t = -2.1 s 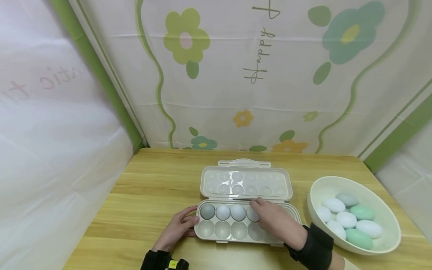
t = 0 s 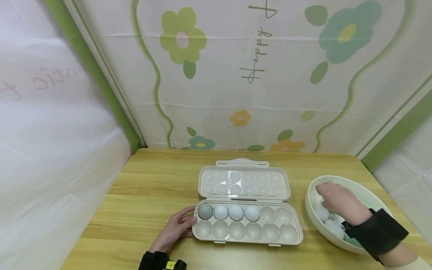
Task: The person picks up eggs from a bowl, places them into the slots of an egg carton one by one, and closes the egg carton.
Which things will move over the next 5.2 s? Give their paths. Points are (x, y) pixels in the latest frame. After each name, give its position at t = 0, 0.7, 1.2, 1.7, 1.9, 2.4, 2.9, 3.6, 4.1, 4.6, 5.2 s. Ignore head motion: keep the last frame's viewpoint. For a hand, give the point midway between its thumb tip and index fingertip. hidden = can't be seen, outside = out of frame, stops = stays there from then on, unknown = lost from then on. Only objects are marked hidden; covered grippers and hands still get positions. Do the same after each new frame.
white egg: hidden hidden (328, 205) (324, 199) (323, 198) (321, 199) (311, 198) (284, 201) (267, 209) stops
right hand: (325, 203) (330, 202) (327, 201) (324, 202) (324, 202) (322, 202) (314, 201) (285, 206) (269, 212) stops

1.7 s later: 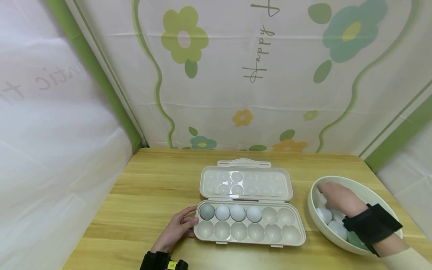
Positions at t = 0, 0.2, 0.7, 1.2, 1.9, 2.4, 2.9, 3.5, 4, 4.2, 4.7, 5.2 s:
white egg: (327, 200) (326, 199) (325, 199) (314, 198) (286, 202) (270, 210) stops
right hand: (327, 203) (327, 203) (325, 203) (317, 202) (288, 206) (271, 213) (269, 215) (270, 215) (274, 213) (283, 210) (303, 203) (321, 208)

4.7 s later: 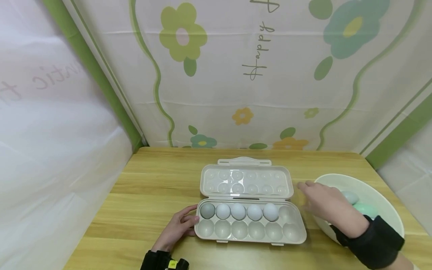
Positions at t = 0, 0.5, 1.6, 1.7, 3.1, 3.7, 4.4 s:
white egg: (325, 214) (325, 214) (324, 212) (324, 211) (329, 202) (318, 201) (291, 208)
right hand: (304, 201) (322, 207) (324, 214) (325, 215) (331, 208) (318, 207) (293, 213)

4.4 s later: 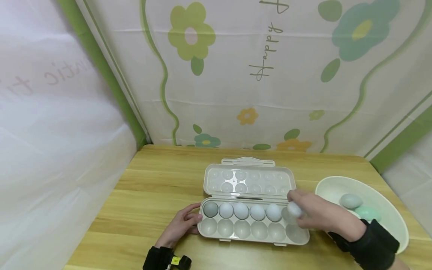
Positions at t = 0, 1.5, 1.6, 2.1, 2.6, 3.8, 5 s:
white egg: hidden (349, 218) (349, 218) (349, 218) hidden (347, 217) (342, 212)
right hand: (296, 214) (290, 220) (290, 220) (296, 218) (315, 212) (351, 218) (341, 216)

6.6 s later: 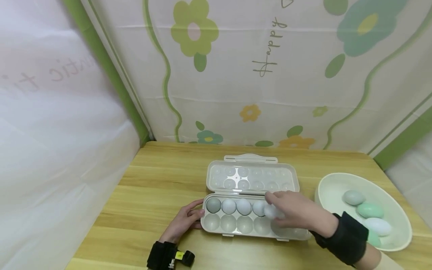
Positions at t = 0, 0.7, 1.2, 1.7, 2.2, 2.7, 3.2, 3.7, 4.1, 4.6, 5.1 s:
white egg: (273, 211) (230, 220) (213, 222) stops
right hand: (274, 215) (230, 222) (213, 223) (207, 225) (206, 224) (206, 225) (228, 222) (251, 212) (281, 200) (314, 192) (334, 192)

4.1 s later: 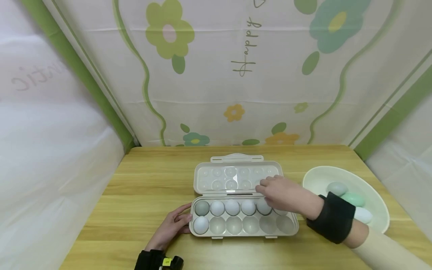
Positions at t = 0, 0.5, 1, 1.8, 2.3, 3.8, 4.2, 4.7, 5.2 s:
gray egg: (337, 189) (337, 189) (337, 189) (337, 188) (330, 187) (314, 184) (294, 185) (264, 191) (240, 200)
right hand: (266, 198) (297, 187) (317, 185) (336, 188) (330, 189) (317, 188) (296, 190) (267, 195) (242, 203)

